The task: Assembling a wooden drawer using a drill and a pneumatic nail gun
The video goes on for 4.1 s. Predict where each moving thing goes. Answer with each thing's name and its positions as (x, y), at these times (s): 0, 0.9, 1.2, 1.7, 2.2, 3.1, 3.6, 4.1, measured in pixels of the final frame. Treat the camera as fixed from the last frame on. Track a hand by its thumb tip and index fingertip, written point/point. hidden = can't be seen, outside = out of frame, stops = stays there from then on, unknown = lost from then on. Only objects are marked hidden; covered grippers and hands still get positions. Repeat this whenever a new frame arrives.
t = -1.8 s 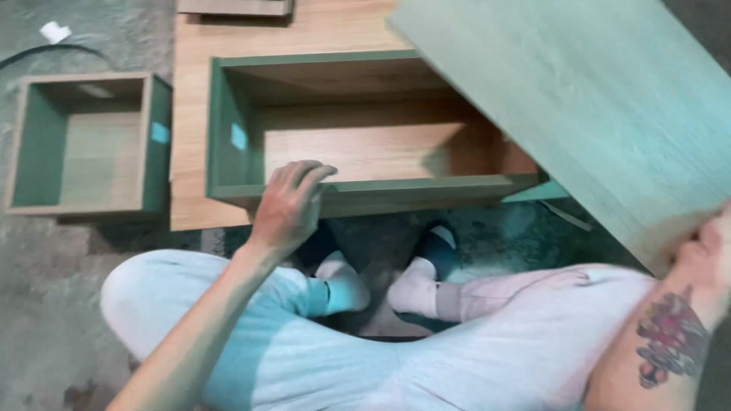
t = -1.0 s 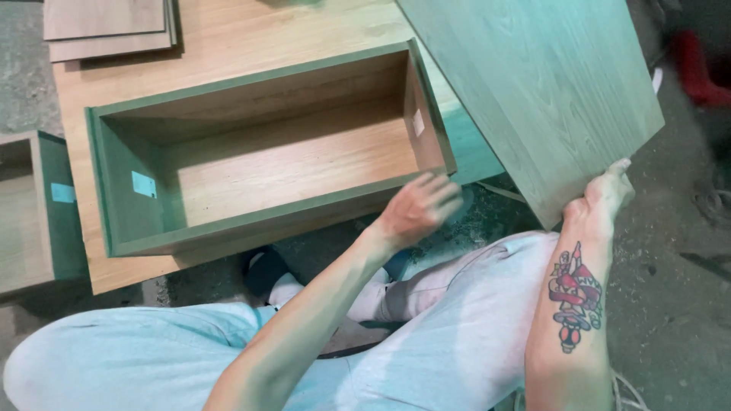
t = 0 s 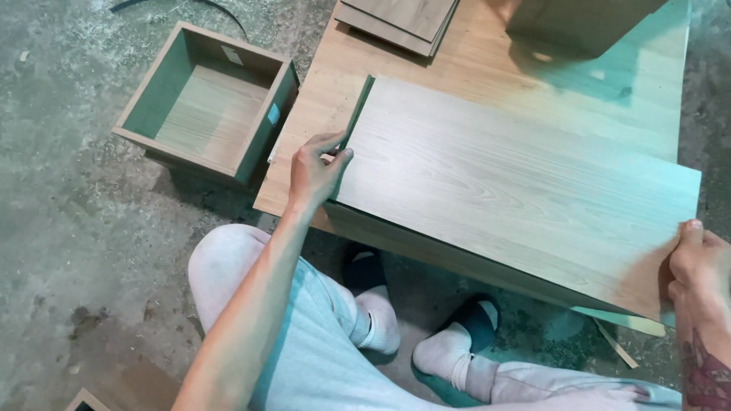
grey wood-grain panel: (508, 192) (496, 188) (495, 187) (500, 186) (508, 185) (481, 180) (483, 174) (547, 173)
long wooden drawer box: (468, 257) (468, 257) (468, 257) (468, 257) (468, 257) (472, 206) (553, 151) (505, 270)
left hand: (350, 153)/(347, 133) (344, 154)/(339, 130) (331, 214)/(338, 151) (336, 207)/(337, 163) (336, 206)/(341, 171) (367, 91)/(371, 72) (357, 136)/(347, 124) (435, 187)/(421, 176)
right hand: (699, 224)/(690, 230) (677, 221)/(678, 228) (651, 230)/(662, 233) (649, 232)/(668, 227) (656, 235)/(676, 232) (656, 272)/(641, 271) (714, 179)/(701, 186) outside

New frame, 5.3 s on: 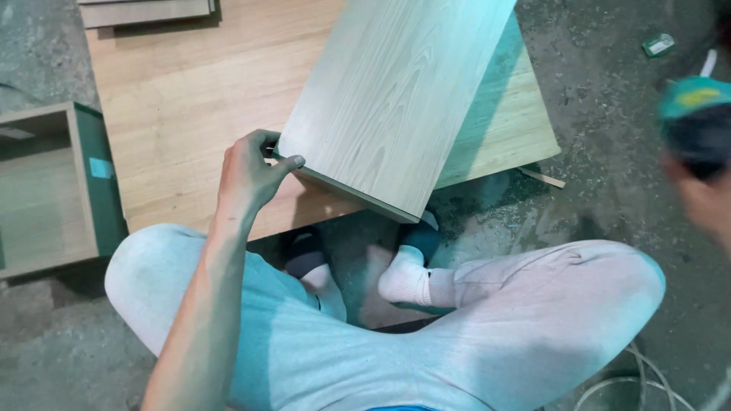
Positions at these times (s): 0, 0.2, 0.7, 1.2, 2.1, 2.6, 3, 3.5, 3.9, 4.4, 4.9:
grey wood-grain panel: (400, 74) (390, 69) (394, 64) (380, 76) (341, 85) (348, 90) (349, 88) (345, 70) (345, 74) (348, 83) (346, 85)
long wooden drawer box: (356, 199) (349, 195) (349, 192) (341, 225) (376, 204) (381, 206) (369, 210) stops
teal pneumatic nail gun: hidden (543, 121) (513, 135) (507, 145) stops
left hand: (299, 162)/(280, 140) (293, 161)/(275, 139) (293, 153)/(273, 131) (286, 198)/(262, 181) (324, 220)/(282, 194) (324, 223)/(290, 194) (312, 220)/(280, 190) (300, 216)/(281, 200) (300, 217)/(282, 202) (298, 215)/(283, 203) (295, 211)/(281, 206)

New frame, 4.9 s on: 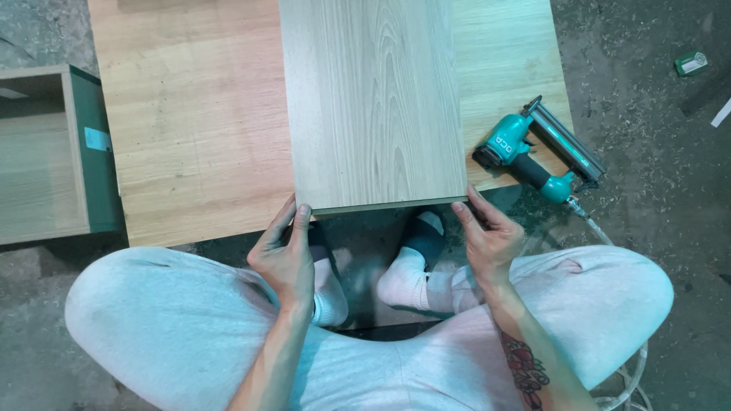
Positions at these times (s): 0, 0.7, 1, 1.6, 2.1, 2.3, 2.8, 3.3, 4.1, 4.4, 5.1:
teal pneumatic nail gun: (537, 151) (537, 151) (537, 151) (537, 151) (537, 151) (537, 151) (537, 151) (544, 143) (601, 169) (564, 185) (546, 181)
left hand: (308, 204)/(294, 197) (307, 205)/(295, 199) (306, 208)/(298, 198) (306, 207)/(297, 199) (307, 204)/(295, 198) (309, 203)/(296, 200) (310, 162)/(274, 137) (382, 160)/(438, 86) (379, 165)/(434, 94) stops
right hand: (455, 206)/(471, 188) (452, 206)/(470, 188) (451, 207)/(467, 188) (453, 206)/(469, 190) (453, 205)/(471, 188) (454, 206)/(472, 188) (512, 182)/(526, 156) (518, 177)/(557, 137) (582, 183)/(587, 184) (551, 207)/(549, 200) (539, 204)/(523, 174)

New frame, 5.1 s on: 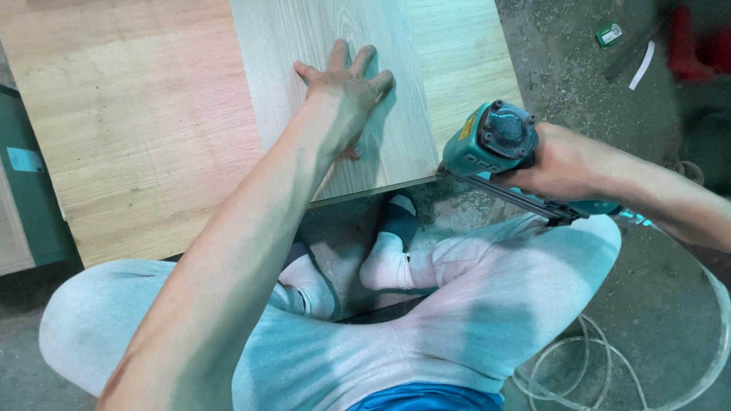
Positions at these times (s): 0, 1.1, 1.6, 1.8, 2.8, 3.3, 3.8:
grey wood-grain panel: (331, 55) (327, 58) (334, 53) (346, 63) (324, 62) (317, 63) (323, 64)
teal pneumatic nail gun: (512, 158) (502, 154) (546, 85) (525, 114) (356, 162) (360, 169) (367, 175)
left hand: (346, 157)/(391, 78) (347, 158)/(389, 74) (348, 160)/(378, 95) (312, 175)/(282, 127) (302, 181)/(288, 157) (302, 183)/(298, 168) (306, 180)/(299, 165)
right hand: (500, 181)/(482, 154) (538, 172)/(533, 166) (551, 123)/(539, 87) (514, 152)/(509, 116) (371, 195)/(361, 179) (378, 201)/(359, 179) (389, 207)/(382, 194)

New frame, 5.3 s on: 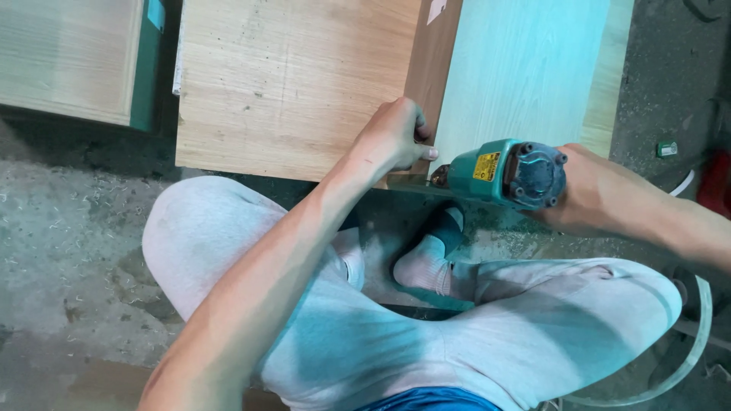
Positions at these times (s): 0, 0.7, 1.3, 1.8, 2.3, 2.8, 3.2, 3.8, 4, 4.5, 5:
teal pneumatic nail gun: (512, 176) (493, 168) (515, 177) (515, 178) (510, 180) (508, 187) (536, 185) (558, 183) (550, 183) (548, 180) (539, 184)
left hand: (433, 159)/(428, 139) (430, 157)/(426, 139) (437, 154)/(428, 135) (437, 153)/(427, 135) (434, 151)/(424, 133) (434, 153)/(422, 134) (436, 153)/(423, 134) (429, 147)/(465, 111) (442, 158)/(452, 143) (461, 162)/(459, 142) (458, 163)/(463, 140)
right hand: (531, 208)/(525, 195) (528, 194)/(524, 188) (544, 198)/(546, 194) (542, 202)/(541, 194) (538, 216)/(537, 204) (534, 221)/(533, 205) (555, 217)/(555, 200) (564, 216)/(554, 193) (566, 216)/(553, 193) (554, 216)/(530, 185) (554, 217)/(543, 200)

